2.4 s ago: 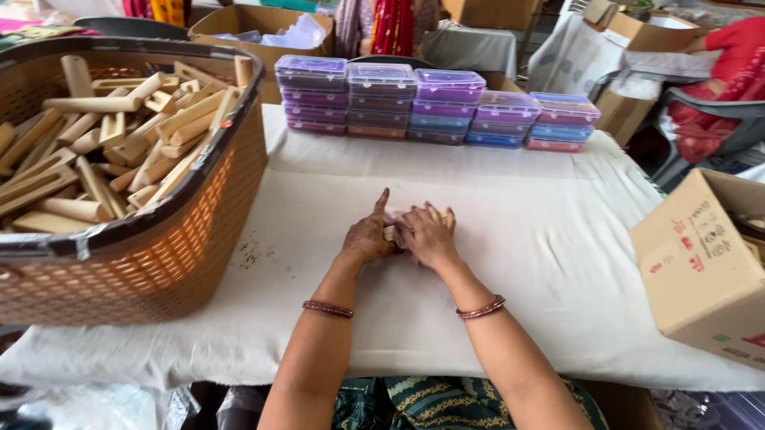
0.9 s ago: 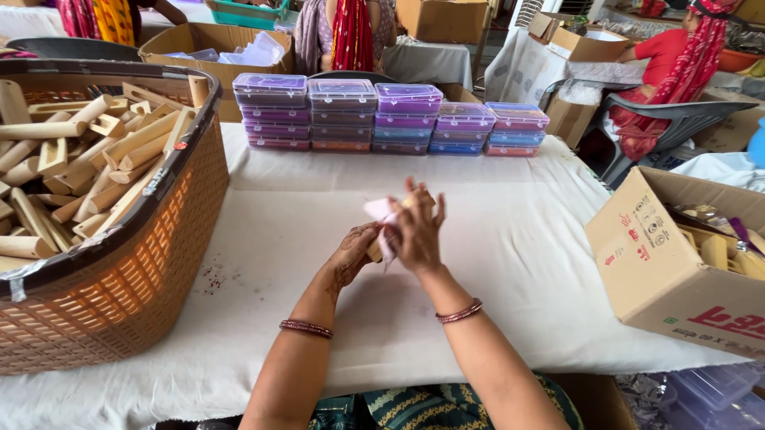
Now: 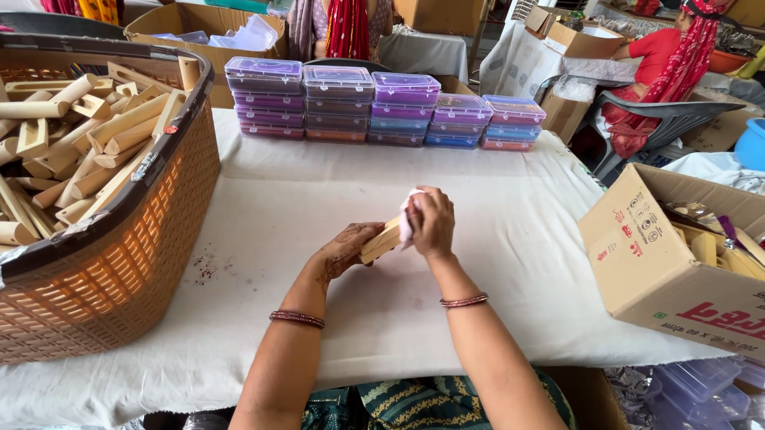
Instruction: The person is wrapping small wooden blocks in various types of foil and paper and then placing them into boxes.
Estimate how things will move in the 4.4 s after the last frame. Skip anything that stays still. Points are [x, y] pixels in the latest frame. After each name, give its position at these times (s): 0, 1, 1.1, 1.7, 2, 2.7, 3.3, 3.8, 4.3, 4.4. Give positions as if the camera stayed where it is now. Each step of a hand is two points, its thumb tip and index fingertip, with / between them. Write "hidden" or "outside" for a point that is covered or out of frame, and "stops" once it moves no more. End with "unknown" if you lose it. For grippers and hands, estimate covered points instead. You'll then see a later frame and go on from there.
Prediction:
light wooden block pair: [387, 239] [401, 218] [406, 221] [389, 231] [382, 235] [386, 234] [382, 236] [391, 233] stops
pale pink cloth: [409, 217] [359, 221] [373, 223] [382, 217] [410, 223] [412, 215] [387, 217] [362, 213] [422, 226] [411, 218]
left hand: [377, 228]/[388, 229] [369, 215]/[377, 218] [378, 221]/[391, 223] [378, 247]/[373, 207] [364, 261]/[361, 230] [365, 261]/[361, 238] [366, 260]/[360, 238] [366, 262]/[358, 240] [369, 259]/[361, 221] [376, 263]/[355, 199]
right hand: [409, 200]/[413, 198] [349, 253]/[351, 214] [364, 235]/[365, 203] [386, 212]/[389, 197] [408, 215]/[415, 209] [413, 212]/[415, 204] [383, 220]/[393, 205] [367, 219]/[367, 214] [422, 209]/[422, 201] [411, 206]/[411, 197]

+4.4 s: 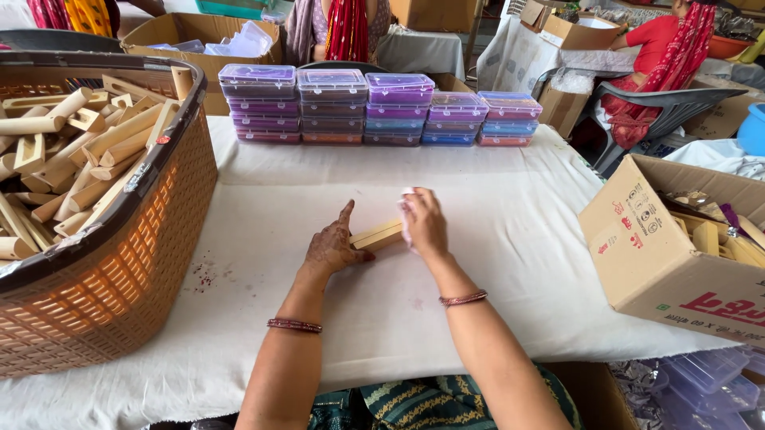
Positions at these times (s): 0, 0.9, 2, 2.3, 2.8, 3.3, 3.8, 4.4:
light wooden block pair: [385, 234] hidden [373, 208] [376, 209] [370, 214] [391, 239] [363, 210] [361, 209]
pale pink cloth: [406, 219] [372, 215] [403, 197] [342, 218] [390, 183] [419, 203] [330, 208] [384, 188]
left hand: [373, 264]/[350, 201] [371, 244]/[371, 225] [361, 207]/[371, 202] [357, 211]/[372, 209] [355, 208]/[367, 201] [384, 232]/[389, 228] [347, 217]/[356, 209] [343, 209]/[360, 202]
right hand: [406, 206]/[406, 198] [376, 220]/[371, 210] [413, 196]/[414, 179] [336, 243]/[336, 208] [391, 200]/[388, 182] [420, 192]/[421, 186] [327, 245]/[327, 212] [370, 212]/[367, 199]

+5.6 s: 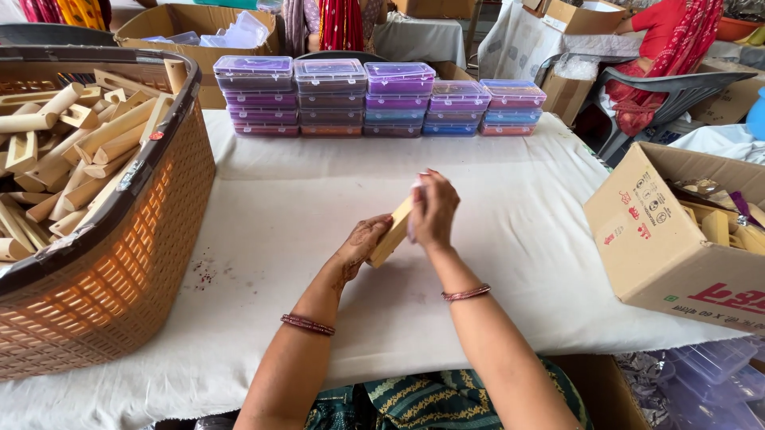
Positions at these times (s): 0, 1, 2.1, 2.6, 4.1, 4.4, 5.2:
light wooden block pair: [393, 233] [381, 210] [387, 204] [377, 200] [396, 225] [387, 228] [386, 228]
pale pink cloth: [416, 201] [411, 209] [366, 229] [379, 225] [364, 222] [409, 222] [398, 208]
left hand: [388, 220]/[394, 218] [367, 205]/[375, 201] [372, 207]/[384, 208] [367, 203]/[370, 191] [364, 240]/[356, 228] [374, 251]/[353, 233] [375, 252]/[354, 235]
right hand: [416, 187]/[420, 176] [419, 184]/[420, 179] [355, 226]/[358, 191] [401, 193]/[400, 177] [359, 232]/[360, 222] [405, 212]/[405, 210] [388, 210]/[400, 193]

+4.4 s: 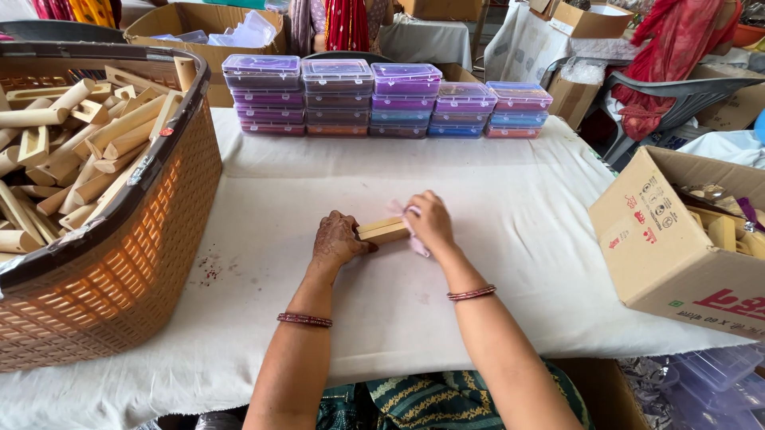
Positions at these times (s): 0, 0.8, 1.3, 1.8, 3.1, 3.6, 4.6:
pale pink cloth: [412, 223] [401, 209] [407, 212] [376, 216] [354, 196] [417, 189] [353, 214]
left hand: [377, 252]/[356, 234] [378, 254]/[357, 236] [375, 253]/[355, 235] [377, 253]/[354, 238] [369, 246]/[356, 232] [378, 253]/[356, 235] [360, 234]/[354, 221]
right hand: [408, 213]/[409, 212] [391, 212]/[403, 195] [411, 211]/[405, 204] [370, 221]/[368, 211] [359, 219]/[358, 207] [421, 205]/[418, 189] [360, 227]/[360, 215]

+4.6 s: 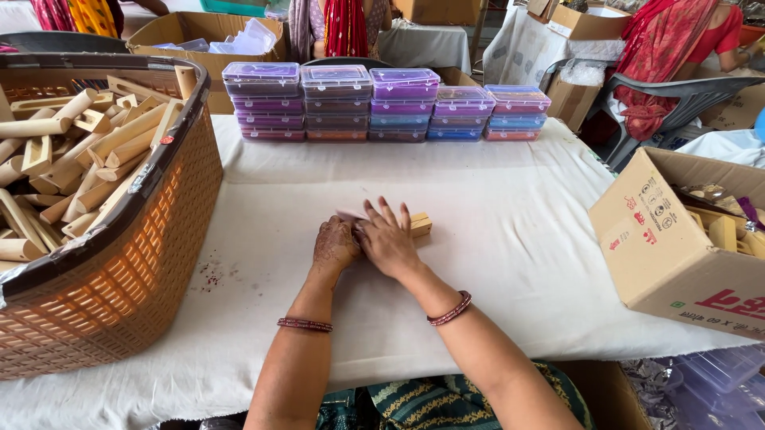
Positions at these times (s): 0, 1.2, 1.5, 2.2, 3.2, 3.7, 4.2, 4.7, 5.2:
light wooden block pair: [400, 228] [388, 233] [398, 229] [394, 231] [399, 229] [387, 233] [400, 230] [391, 232] [377, 231]
pale pink cloth: [353, 219] [422, 215] [387, 219] [380, 200] [350, 220] [400, 227] [372, 217] [409, 209] [384, 221]
left hand: [360, 238]/[354, 225] [378, 257]/[357, 240] [364, 236]/[354, 225] [378, 257]/[357, 244] [368, 243]/[358, 236] [376, 258]/[357, 238] [361, 245]/[347, 194] [382, 256]/[360, 195] [383, 254]/[368, 202]
right hand: [359, 231]/[359, 219] [415, 212]/[415, 208] [359, 238]/[350, 214] [380, 214]/[376, 204] [361, 240]/[355, 230] [401, 212]/[408, 216] [363, 235]/[360, 221] [419, 209]/[419, 204] [385, 222]/[387, 214]

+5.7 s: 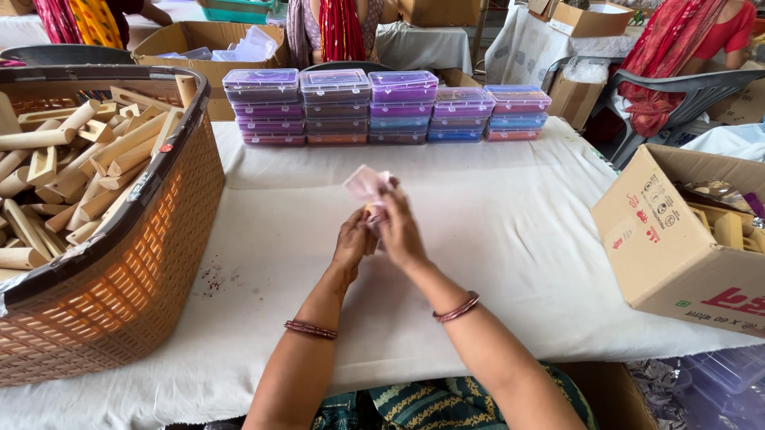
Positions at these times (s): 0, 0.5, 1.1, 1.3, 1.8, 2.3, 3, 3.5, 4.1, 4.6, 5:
light wooden block pair: [373, 220] [393, 226] [366, 205] [346, 203] [400, 241] [371, 211] [381, 213] [397, 220] [406, 241] [372, 210] [396, 243]
pale pink cloth: [369, 189] [400, 176] [383, 189] [335, 207] [407, 199] [375, 215] [396, 217] [385, 224] [425, 204] [363, 229] [401, 208]
left hand: [362, 219]/[375, 209] [385, 218]/[399, 216] [358, 210]/[362, 197] [331, 202]/[349, 202] [395, 238]/[404, 228] [351, 210]/[368, 213] [364, 212]/[375, 208] [380, 220]/[393, 222] [398, 237]/[407, 230] [359, 206]/[376, 218] [388, 228]/[400, 225]
right hand: [382, 207]/[383, 186] [398, 201]/[402, 171] [368, 213]/[382, 186] [343, 246]/[344, 206] [419, 194]/[415, 193] [348, 235]/[338, 211] [392, 204]/[395, 196] [346, 265]/[345, 236] [433, 187]/[427, 193] [334, 276]/[329, 239] [398, 211]/[398, 200]

